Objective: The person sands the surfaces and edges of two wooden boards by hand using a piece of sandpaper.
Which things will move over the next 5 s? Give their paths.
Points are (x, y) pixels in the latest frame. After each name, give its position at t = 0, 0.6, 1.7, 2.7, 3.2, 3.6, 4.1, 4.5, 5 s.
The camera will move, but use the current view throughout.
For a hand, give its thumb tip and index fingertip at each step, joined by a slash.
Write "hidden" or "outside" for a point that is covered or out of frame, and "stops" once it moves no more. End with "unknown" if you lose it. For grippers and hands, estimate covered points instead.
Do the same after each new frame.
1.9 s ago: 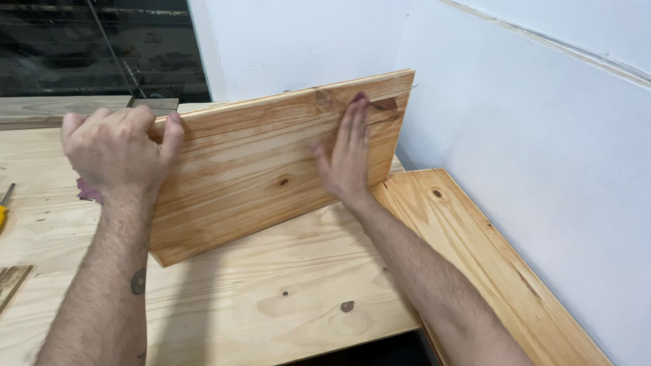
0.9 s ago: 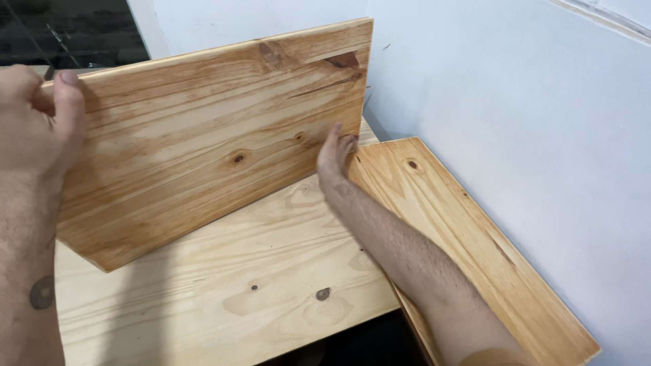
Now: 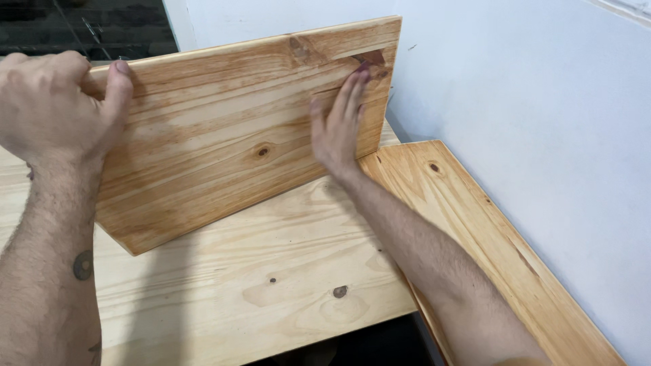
orange-stained pine board: (249, 130) (258, 127) (274, 224) (263, 224) (259, 226) (242, 246) (229, 238) stops
small purple sandpaper piece: (363, 71) (365, 80) (386, 174) (346, 193) (346, 189) (332, 194) (376, 173) (372, 174) (335, 170)
left hand: (118, 65)/(81, 105) (129, 63)/(107, 100) (247, 292)/(195, 303) (256, 315)/(233, 320) (266, 166)/(247, 154) (242, 180)/(220, 179) (244, 182)/(218, 170) (247, 180)/(218, 168) (256, 184)/(221, 168)
right hand: (315, 99)/(358, 73) (319, 122)/(358, 86) (395, 195)/(388, 174) (355, 237)/(343, 197) (347, 241)/(340, 197) (322, 249)/(326, 202) (360, 210)/(371, 176) (352, 220)/(366, 178) (321, 214)/(329, 177)

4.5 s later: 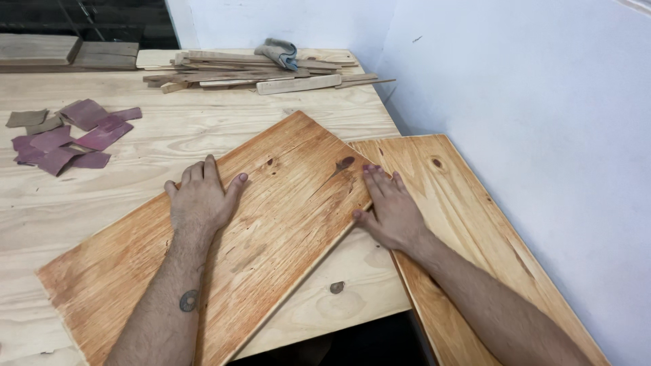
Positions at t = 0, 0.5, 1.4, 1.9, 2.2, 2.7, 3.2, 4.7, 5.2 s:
orange-stained pine board: (224, 232) (224, 234) (232, 238) (237, 238) (236, 238) stops
small purple sandpaper piece: (369, 170) (332, 165) (318, 169) (319, 138) (262, 221) (312, 153) (362, 178) (323, 190) (320, 151)
left hand: (242, 172)/(212, 159) (250, 177)/(215, 159) (253, 182)/(220, 159) (239, 181)/(220, 160) (239, 177)/(216, 159) (231, 181)/(216, 161) (235, 182)/(220, 163) (244, 181)/(220, 162) (241, 176)/(221, 163)
right hand: (348, 216)/(364, 174) (316, 210)/(326, 172) (301, 220)/(313, 174) (293, 170)/(311, 139) (261, 304)/(260, 225) (287, 195)/(309, 150) (342, 231)/(357, 185) (299, 252)/(315, 198) (295, 194)/(315, 155)

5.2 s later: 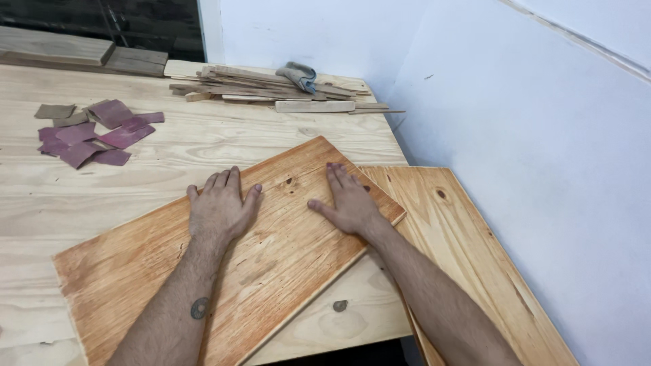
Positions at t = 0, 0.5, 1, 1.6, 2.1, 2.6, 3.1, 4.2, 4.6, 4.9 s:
small purple sandpaper piece: (334, 167) (256, 246) (241, 206) (205, 201) (287, 196) (338, 203) (370, 214) (366, 218) (352, 213) (354, 184)
left hand: (257, 184)/(237, 170) (226, 178)/(232, 165) (206, 179)/(225, 169) (186, 176)/(202, 160) (207, 185)/(223, 170) (249, 193)/(238, 173) (246, 193)/(235, 170) (255, 202)/(241, 175) stops
right hand: (307, 205)/(327, 170) (260, 326)/(252, 246) (239, 282)/(236, 214) (204, 272)/(198, 207) (275, 247)/(290, 199) (322, 261)/(334, 207) (344, 277)/(362, 221) (334, 280)/(358, 225) (323, 274)/(345, 219) (325, 227)/(346, 189)

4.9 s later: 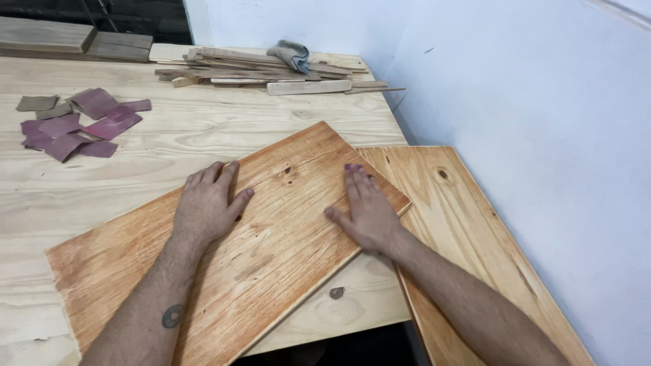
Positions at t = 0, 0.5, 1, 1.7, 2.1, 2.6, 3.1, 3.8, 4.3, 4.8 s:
orange-stained pine board: (239, 238) (242, 236) (246, 238) (244, 239) (242, 239) (232, 241) (231, 238) (232, 241) (232, 240) (246, 265)
small purple sandpaper piece: (353, 169) (347, 145) (315, 128) (287, 135) (301, 241) (384, 196) (357, 228) (288, 262) (282, 254) (371, 181)
left hand: (250, 191)/(236, 164) (249, 192)/(237, 165) (236, 191)/(231, 161) (223, 176)/(226, 160) (234, 182)/(224, 164) (231, 184)/(223, 166) (231, 183)/(223, 166) (234, 184)/(224, 165) (238, 183)/(227, 168) (245, 179)/(235, 191)
right hand: (324, 214)/(345, 174) (306, 178)/(338, 148) (281, 161)/(308, 132) (251, 174)/(280, 140) (301, 324)/(298, 247) (359, 242)/(378, 197) (321, 306)/(347, 234) outside/(284, 270) (278, 358)/(277, 266) (342, 229)/(361, 186)

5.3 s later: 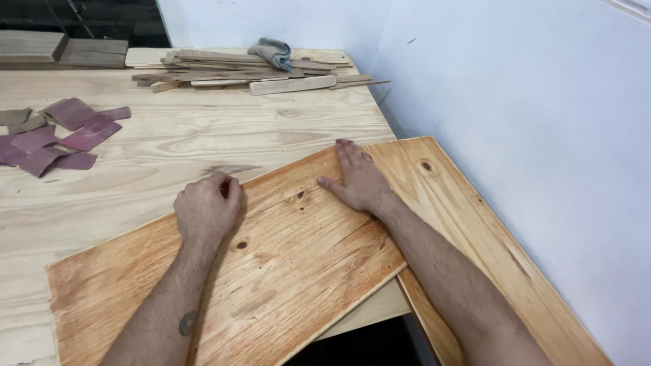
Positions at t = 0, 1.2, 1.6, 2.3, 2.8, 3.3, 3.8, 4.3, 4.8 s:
small purple sandpaper piece: (344, 143) (361, 200) (394, 221) (377, 238) (351, 239) (314, 177) (216, 252) (266, 265) (347, 263)
left hand: (233, 185)/(230, 188) (229, 182)/(232, 185) (233, 185)/(234, 185) (234, 182)/(235, 182) (236, 182)/(236, 185) (233, 181)/(233, 182) (215, 172)/(227, 173) (220, 176)/(233, 178) (215, 178)/(228, 182)
right hand: (318, 181)/(336, 146) (346, 254)/(357, 205) (377, 269)/(383, 226) (355, 302)/(362, 242) (346, 320)/(343, 244) (299, 231)/(305, 183) (223, 349)/(213, 266) outside/(263, 278) outside/(340, 277)

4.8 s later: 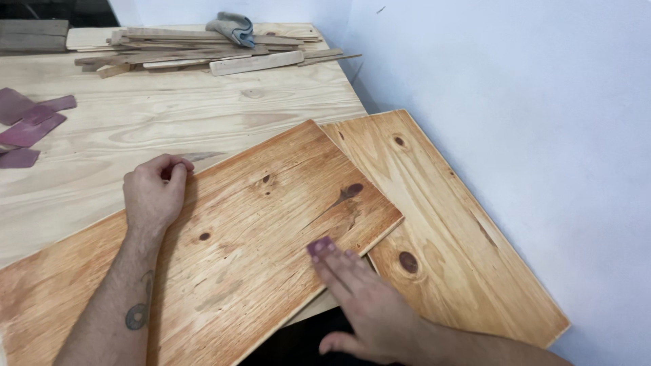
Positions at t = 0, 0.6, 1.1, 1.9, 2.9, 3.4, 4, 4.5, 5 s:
orange-stained pine board: (206, 261) (201, 246) (201, 243) (210, 246) (213, 245) (217, 244) (214, 244) (208, 246) (206, 246)
small purple sandpaper piece: (320, 247) (308, 241) (349, 189) (300, 168) (288, 143) (226, 171) (265, 203) (365, 192) (369, 183)
left hand: (177, 168)/(193, 171) (168, 162)/(185, 162) (176, 159)/(180, 162) (190, 166)/(193, 157) (204, 168)/(203, 161) (196, 148)/(200, 157) (198, 157)/(196, 160) (198, 162)/(197, 162) (199, 162)/(197, 163)
right hand: (314, 350)/(314, 261) (305, 332)/(301, 250) (327, 252)/(340, 195) (279, 228)/(296, 169) (262, 192)/(280, 147) (212, 234)/(220, 178) (255, 279)/(261, 208) (338, 246)/(359, 194) (337, 243)/(361, 185)

